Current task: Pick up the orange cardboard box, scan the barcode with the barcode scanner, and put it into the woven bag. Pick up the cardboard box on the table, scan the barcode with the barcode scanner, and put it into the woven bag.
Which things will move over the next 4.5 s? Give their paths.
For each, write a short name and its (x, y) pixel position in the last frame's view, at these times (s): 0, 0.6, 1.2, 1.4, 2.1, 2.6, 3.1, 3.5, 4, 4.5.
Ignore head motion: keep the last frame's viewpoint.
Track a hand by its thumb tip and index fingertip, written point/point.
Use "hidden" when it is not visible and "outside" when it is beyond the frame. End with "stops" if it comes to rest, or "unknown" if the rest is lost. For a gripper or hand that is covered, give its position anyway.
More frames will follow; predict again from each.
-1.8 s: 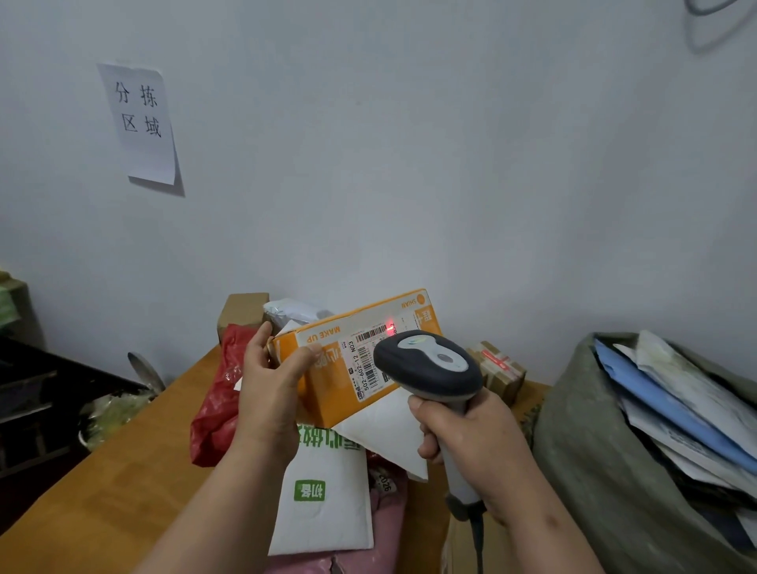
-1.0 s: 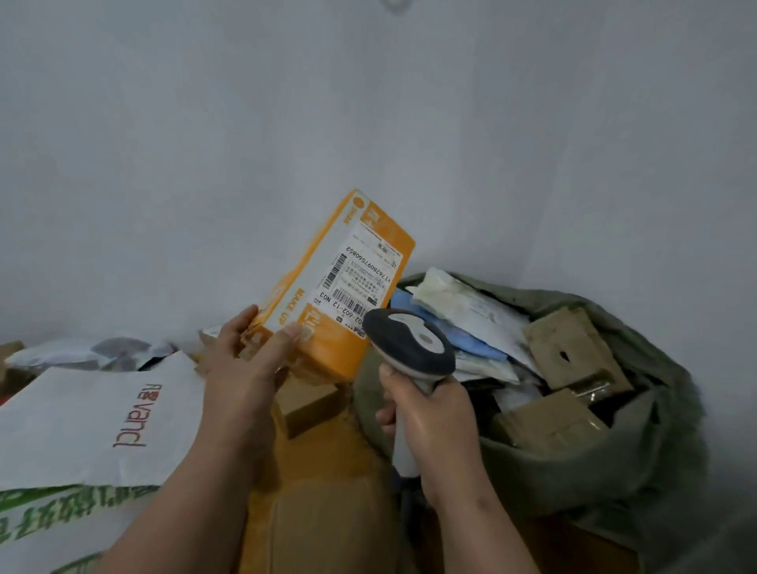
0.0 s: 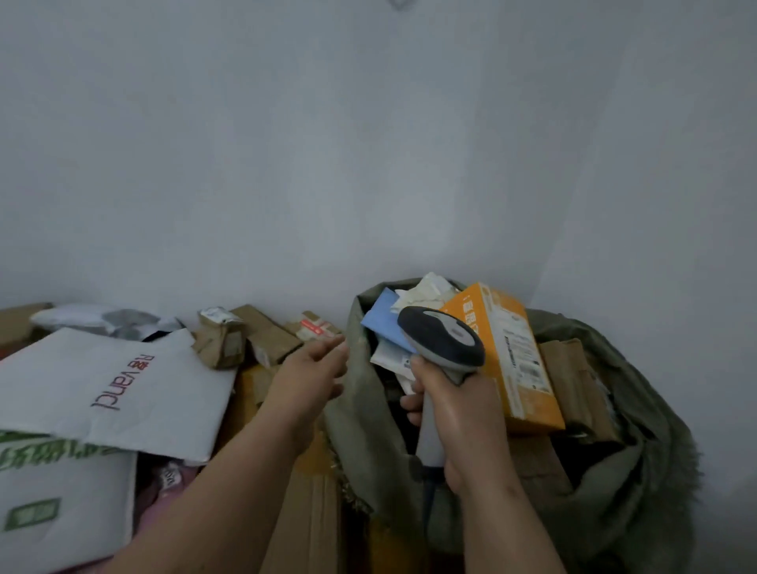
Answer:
barcode scanner: (440, 365) (169, 414) (217, 334) (229, 335) (242, 350) (226, 334) (173, 357) (51, 437) outside (112, 452)
small crumpled cardboard box: (220, 337) (220, 337) (220, 337) (212, 334) (230, 345) (214, 359) (140, 365) (55, 382) (19, 392) (82, 376)
left hand: (344, 345)/(348, 337) (60, 445)/(69, 438) (159, 346)/(159, 349) (193, 318)/(186, 332) (221, 327)/(206, 332) (191, 356)/(184, 351) (95, 374)/(102, 374) outside outside (50, 419)/(5, 411)
right hand: (414, 356)/(411, 372) (133, 413)/(146, 425) (200, 329)/(200, 338) (214, 334)/(219, 336) (225, 349)/(233, 353) (206, 327)/(221, 330) (141, 362)/(148, 360) (5, 458)/(17, 456) outside (69, 476)/(61, 493)

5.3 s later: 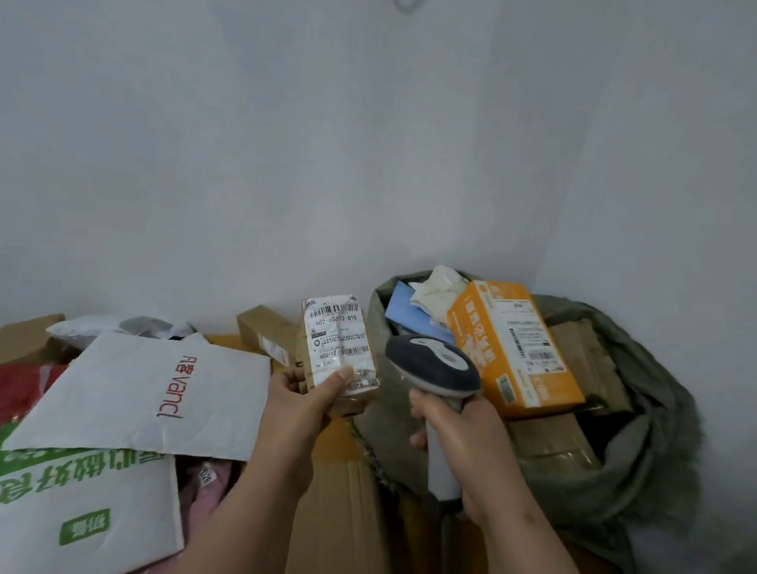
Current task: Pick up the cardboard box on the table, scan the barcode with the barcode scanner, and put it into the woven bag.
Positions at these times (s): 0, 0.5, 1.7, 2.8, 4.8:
barcode scanner: (438, 393) (521, 381) (508, 368) (634, 381) (635, 288)
small crumpled cardboard box: (337, 350) (454, 351) (672, 260) stops
green woven bag: (550, 456) (550, 456) (596, 434) (545, 438) (535, 408)
left hand: (349, 374)/(320, 365) (461, 359)/(461, 385) (408, 390)/(414, 386) (455, 386)/(451, 381) unknown
right hand: (409, 386)/(415, 384) (494, 367)/(505, 355) (469, 363)/(482, 362) (600, 381)/(605, 377) (612, 290)/(609, 290)

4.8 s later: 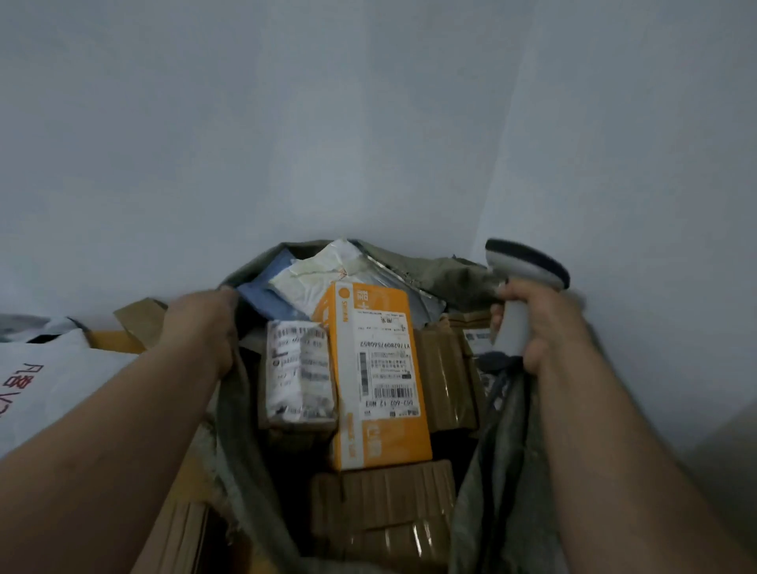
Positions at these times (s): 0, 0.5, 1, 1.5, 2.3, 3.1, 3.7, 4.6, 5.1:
barcode scanner: (520, 290) (661, 34) (609, 34) (535, 182) (450, 305) (285, 454) (85, 572) (99, 555) (65, 537)
green woven bag: (396, 438) (382, 378) (391, 376) (383, 387) (387, 411) (408, 402) stops
large flat cardboard box: (175, 538) (175, 538) (175, 538) (175, 538) (175, 538) (175, 538) (175, 538) (85, 541) (48, 501)
right hand: (490, 293)/(495, 290) (592, 49)/(605, 51) (552, 65)/(574, 47) (506, 202)/(508, 197) (414, 314)/(416, 308) (225, 463)/(245, 452) outside/(74, 573) (48, 565)/(105, 555) (15, 534)/(51, 527)

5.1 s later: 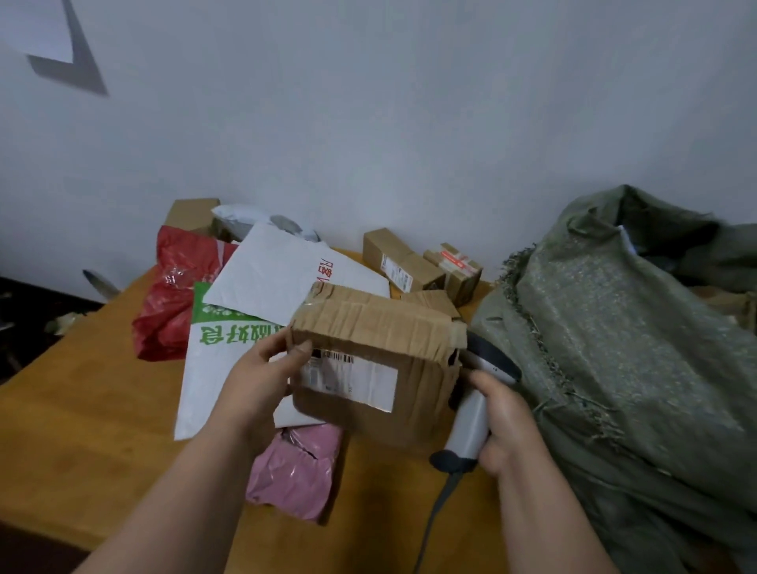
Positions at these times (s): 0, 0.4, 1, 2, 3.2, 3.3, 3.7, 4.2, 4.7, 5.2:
barcode scanner: (483, 388) (493, 371) (492, 374) (481, 323) (491, 330) (512, 327) outside outside outside (680, 275)
green woven bag: (639, 379) (639, 379) (639, 379) (639, 379) (639, 379) (639, 379) (639, 379) (639, 379) (698, 392) (695, 376)
large flat cardboard box: (373, 365) (381, 381) (393, 329) (339, 303) (342, 306) (353, 289) (555, 179) (624, 257) (614, 247) (614, 247)
left hand: (306, 344)/(310, 332) (330, 340)/(307, 354) (354, 344)/(318, 291) (335, 349)/(282, 294) (350, 355)/(301, 296) (369, 341)/(316, 279) (642, 204)/(533, 163) (696, 259)/(658, 254) (660, 315)/(654, 300) (604, 233)/(600, 270)
right hand: (456, 375)/(452, 379) (467, 356)/(463, 363) (475, 340)/(457, 351) (452, 319)/(449, 330) (459, 331)/(457, 340) (480, 327)/(477, 338) (731, 299)/(736, 300) outside outside (675, 252)/(644, 269)

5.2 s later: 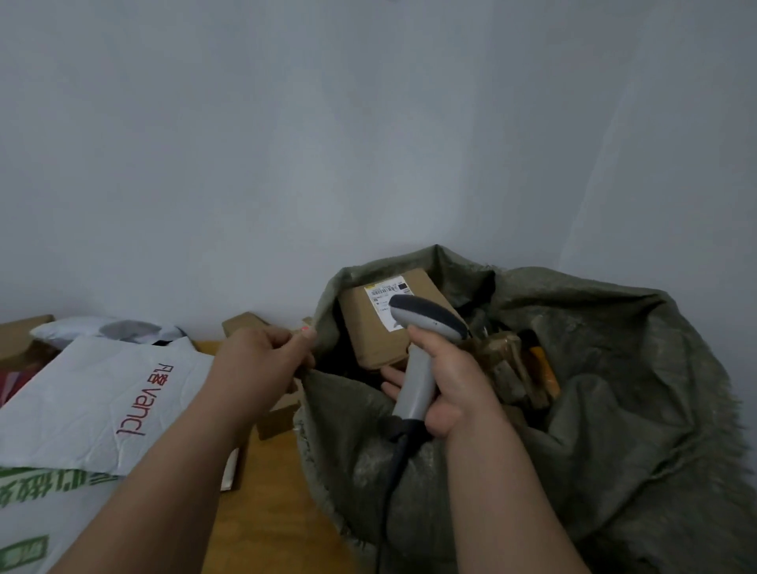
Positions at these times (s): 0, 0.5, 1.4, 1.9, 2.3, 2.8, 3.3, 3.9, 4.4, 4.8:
barcode scanner: (423, 343) (322, 326) (226, 416) (270, 405) (265, 402) (242, 377) (191, 386) (55, 424) (17, 456) (8, 468)
small cardboard box with red-marked label: (279, 414) (279, 414) (279, 414) (288, 393) (281, 393) (219, 386) (180, 400) (117, 405) (105, 415) (112, 417)
left hand: (310, 327)/(314, 365) (203, 356)/(216, 354) (129, 431)/(134, 426) (266, 410)/(256, 376) (261, 400)/(247, 382) (154, 389)/(191, 399) (93, 402)/(136, 406) (21, 452)/(30, 429) outside outside
right hand: (401, 327)/(404, 339) (287, 322)/(286, 339) (207, 417)/(210, 420) (256, 406)/(257, 403) (250, 405)/(248, 408) (224, 372)/(237, 362) (165, 382)/(168, 377) (34, 443)/(15, 451) outside outside

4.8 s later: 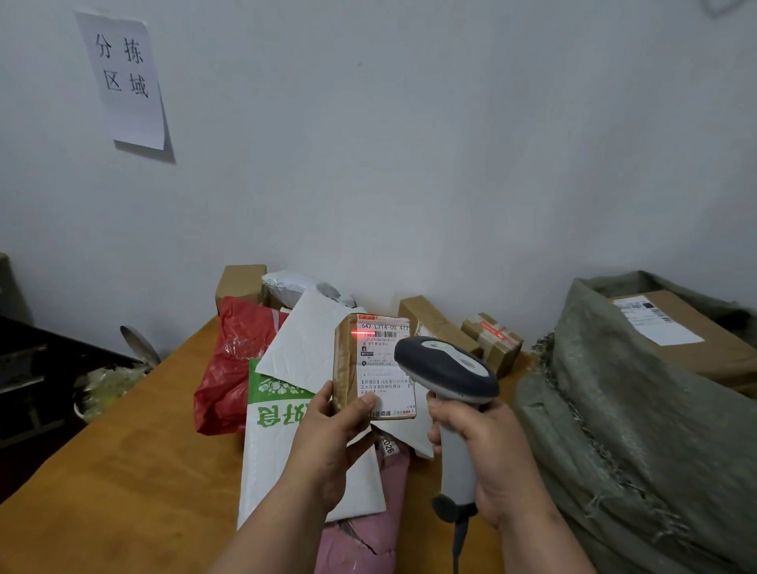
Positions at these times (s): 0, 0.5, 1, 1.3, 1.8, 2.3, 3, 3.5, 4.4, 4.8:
barcode scanner: (453, 394) (477, 405) (727, 398) outside outside (572, 383) (478, 317) (447, 314) (461, 307) (427, 299)
small cardboard box with red-marked label: (375, 366) (390, 369) (535, 297) (708, 306) outside outside hidden hidden hidden hidden
long narrow cardboard box: (432, 321) (432, 321) (432, 321) (432, 321) (432, 321) (432, 321) (432, 321) (427, 316) (425, 298) (380, 282)
left hand: (374, 400)/(346, 376) (394, 406)/(363, 380) (623, 339)/(538, 300) outside (753, 341)/(741, 322) (440, 373)/(441, 366) (413, 335)/(411, 333) (425, 325)/(424, 325) (433, 312)/(411, 296) (373, 305)/(360, 281)
right hand: (422, 404)/(424, 394) (446, 413)/(451, 396) (684, 391)/(689, 387) outside outside (547, 377)/(552, 381) (462, 311)/(470, 312) (437, 308)/(441, 320) (449, 302)/(454, 303) (410, 294)/(402, 293)

